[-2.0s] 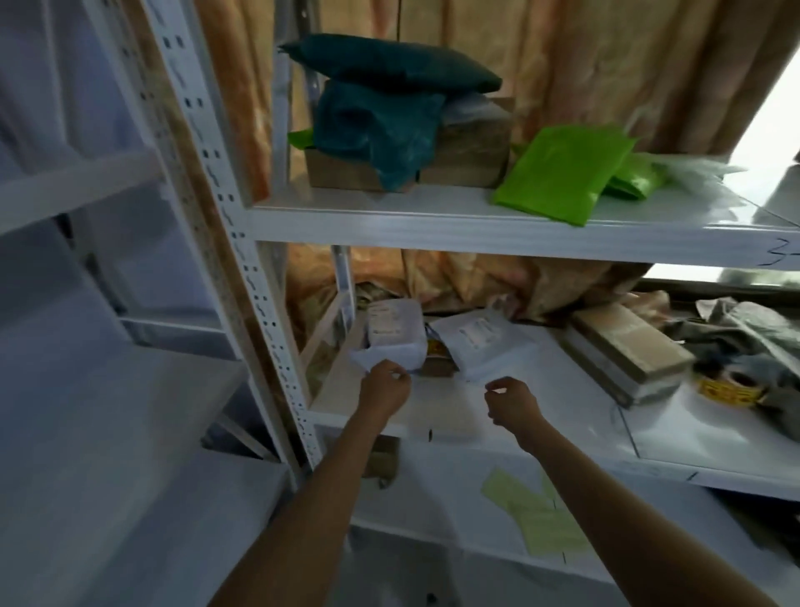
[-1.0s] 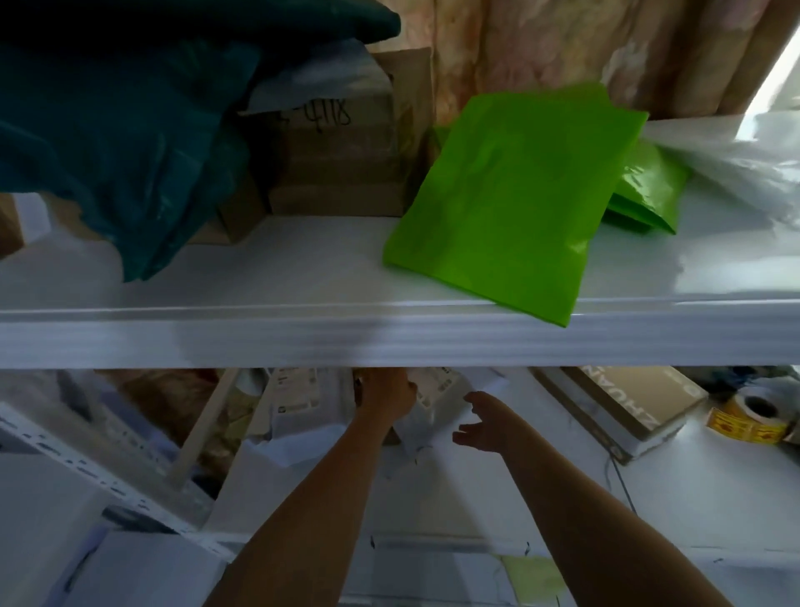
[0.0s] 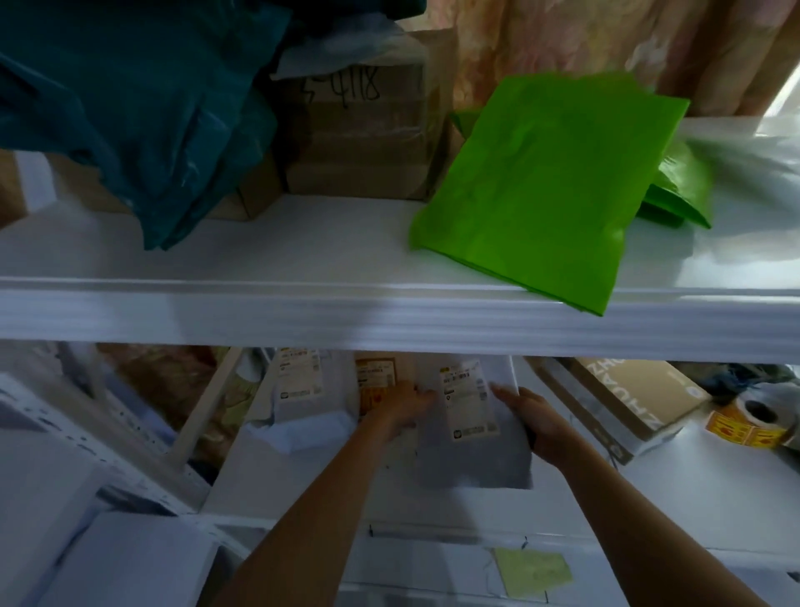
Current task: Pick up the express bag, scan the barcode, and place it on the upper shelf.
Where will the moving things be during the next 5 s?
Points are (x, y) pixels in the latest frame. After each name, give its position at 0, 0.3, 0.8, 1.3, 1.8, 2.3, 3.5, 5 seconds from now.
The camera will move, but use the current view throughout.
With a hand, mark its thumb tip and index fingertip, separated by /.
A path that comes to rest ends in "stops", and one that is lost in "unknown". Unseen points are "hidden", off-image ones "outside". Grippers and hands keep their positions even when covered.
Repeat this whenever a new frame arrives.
large flat gray express bag: (470, 419) (437, 430) outside hidden hidden hidden hidden hidden
left hand: (436, 392)/(429, 396) (417, 419)/(400, 401) outside unknown
right hand: (491, 387)/(485, 398) (457, 401)/(445, 404) outside/(191, 581) unknown

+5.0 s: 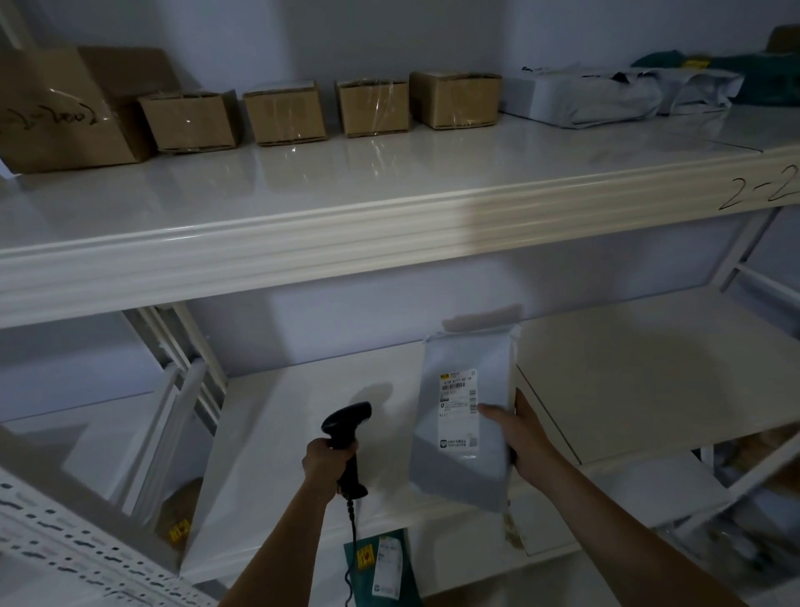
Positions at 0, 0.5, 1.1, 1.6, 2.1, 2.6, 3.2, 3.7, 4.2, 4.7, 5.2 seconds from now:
large flat gray express bag: (464, 417) (503, 408) (781, 467) outside outside outside outside outside outside outside outside
black barcode scanner: (345, 441) (329, 455) (384, 429) hidden hidden hidden hidden hidden hidden hidden hidden
dark green express bag: (738, 78) (738, 78) (738, 78) (738, 78) (738, 78) (738, 78) (738, 78) (738, 78) (738, 78) (768, 91) (769, 77)
left hand: (359, 442)/(347, 451) (357, 431)/(352, 401) (732, 460)/(732, 420) outside outside outside outside outside outside outside outside/(796, 55)
right hand: (477, 408)/(486, 388) (539, 399)/(524, 393) outside outside outside outside outside outside outside outside outside

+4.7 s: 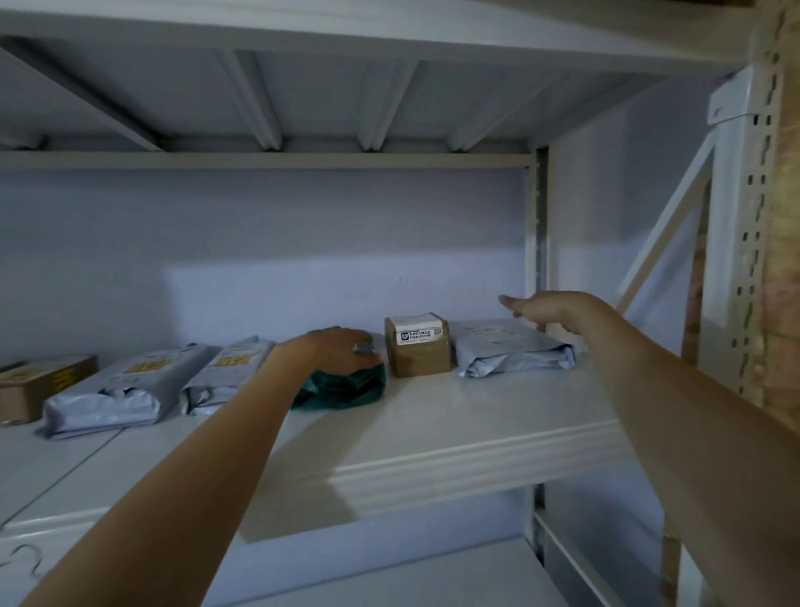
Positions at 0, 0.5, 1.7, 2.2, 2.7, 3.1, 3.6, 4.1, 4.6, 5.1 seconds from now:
dark green express bag: (340, 379) (338, 368) (317, 416) stops
left hand: (387, 355)/(374, 340) (385, 374)/(379, 345) (501, 388)/(510, 385) outside unknown
right hand: (496, 305)/(520, 322) (491, 341)/(511, 330) (547, 362)/(539, 346) outside unknown

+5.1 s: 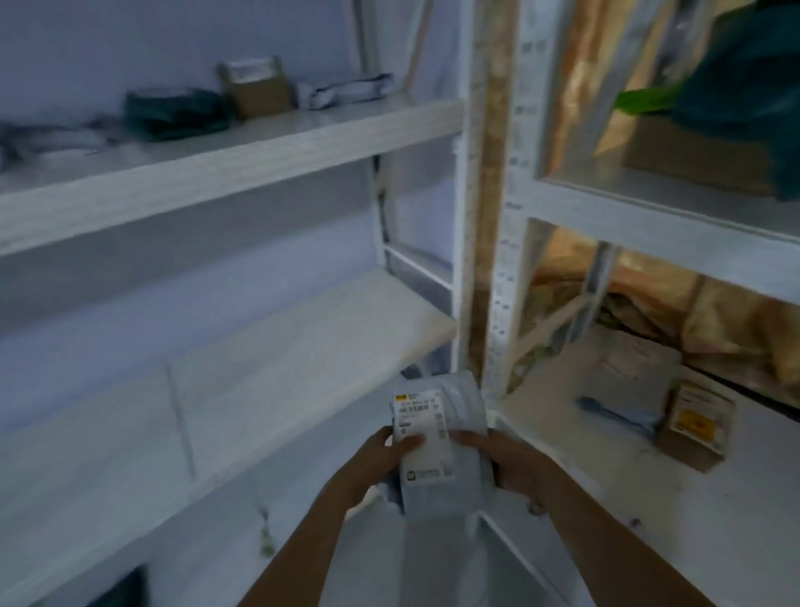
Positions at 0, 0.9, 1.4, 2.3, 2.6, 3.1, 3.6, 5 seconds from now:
plump gray express bag: (438, 444) outside outside outside outside outside outside outside
left hand: (426, 433)/(413, 429) outside outside outside outside outside outside outside
right hand: (448, 432)/(441, 425) outside outside outside outside outside outside outside

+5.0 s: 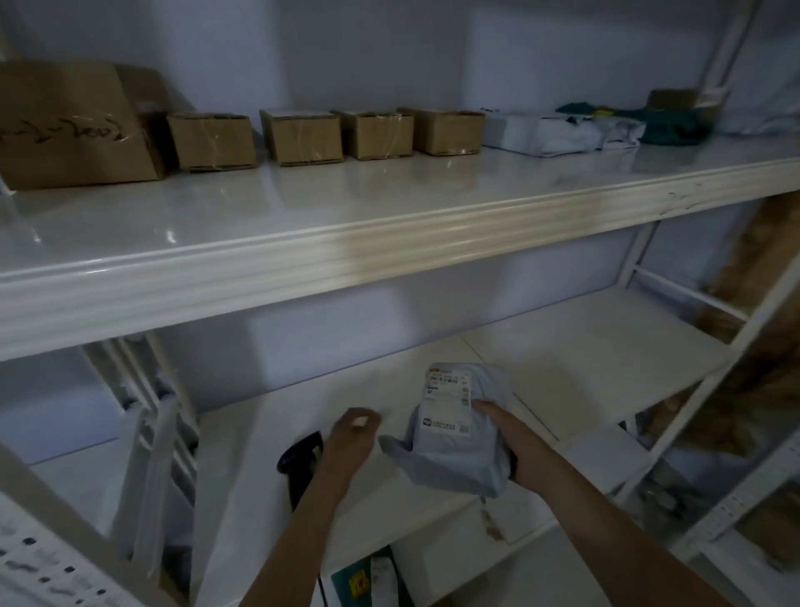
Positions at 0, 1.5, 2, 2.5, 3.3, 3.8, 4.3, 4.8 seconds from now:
large flat gray express bag: (762, 123) (762, 123) (762, 123) (762, 123) (741, 106) (731, 111) (688, 117) (658, 123)
plump gray express bag: (456, 428) outside outside outside outside outside (762, 102) (745, 105)
small brown box with white label: (684, 103) (684, 103) (684, 103) (684, 103) (684, 103) (648, 116) (611, 116) (606, 118)
dark green express bag: (650, 124) (650, 124) (650, 124) (650, 124) (650, 124) (640, 123) (607, 123) (622, 114)
narrow gray bag with yellow sticker: (615, 131) (615, 131) (615, 131) (615, 131) (615, 131) (596, 124) (533, 131) (519, 132)
wide gray bag with yellow sticker: (541, 133) (541, 133) (541, 133) (541, 133) (541, 133) (533, 129) (480, 137) (472, 134)
left hand: (379, 415)/(376, 414) outside outside outside (763, 120)/(745, 112) (740, 112)/(720, 108) (691, 119)/(683, 111) (697, 113)/(691, 84)
right hand: (472, 402)/(463, 409) outside outside outside outside outside (767, 111)/(762, 93) (751, 82)/(729, 83)

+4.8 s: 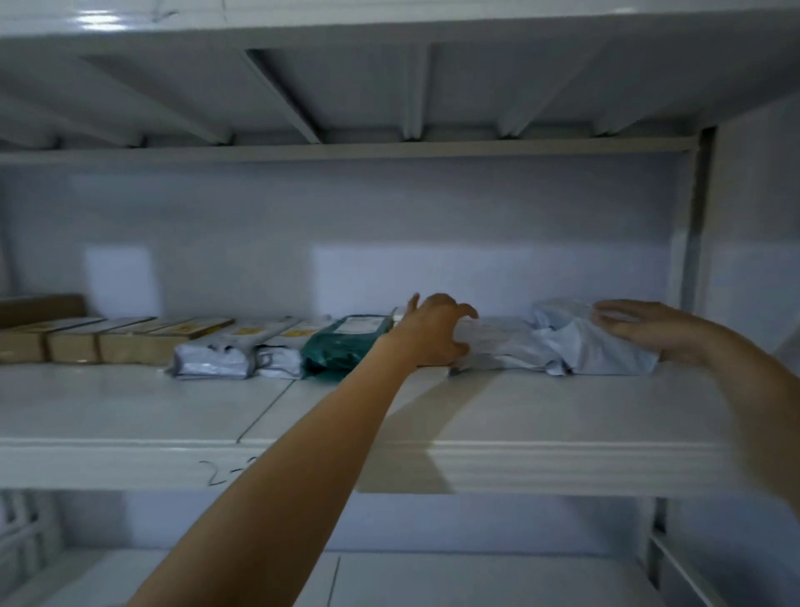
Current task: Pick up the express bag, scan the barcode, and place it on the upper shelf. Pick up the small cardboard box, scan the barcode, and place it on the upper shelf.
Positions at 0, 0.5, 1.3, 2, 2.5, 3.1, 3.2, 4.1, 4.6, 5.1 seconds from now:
plump gray express bag: (594, 339) (578, 337) (581, 330) (565, 319) stops
left hand: (468, 349)/(477, 314) (394, 357)/(394, 302) (419, 341)/(419, 342) outside unknown
right hand: (590, 312)/(590, 307) (564, 315)/(568, 311) (589, 328)/(608, 313) outside unknown

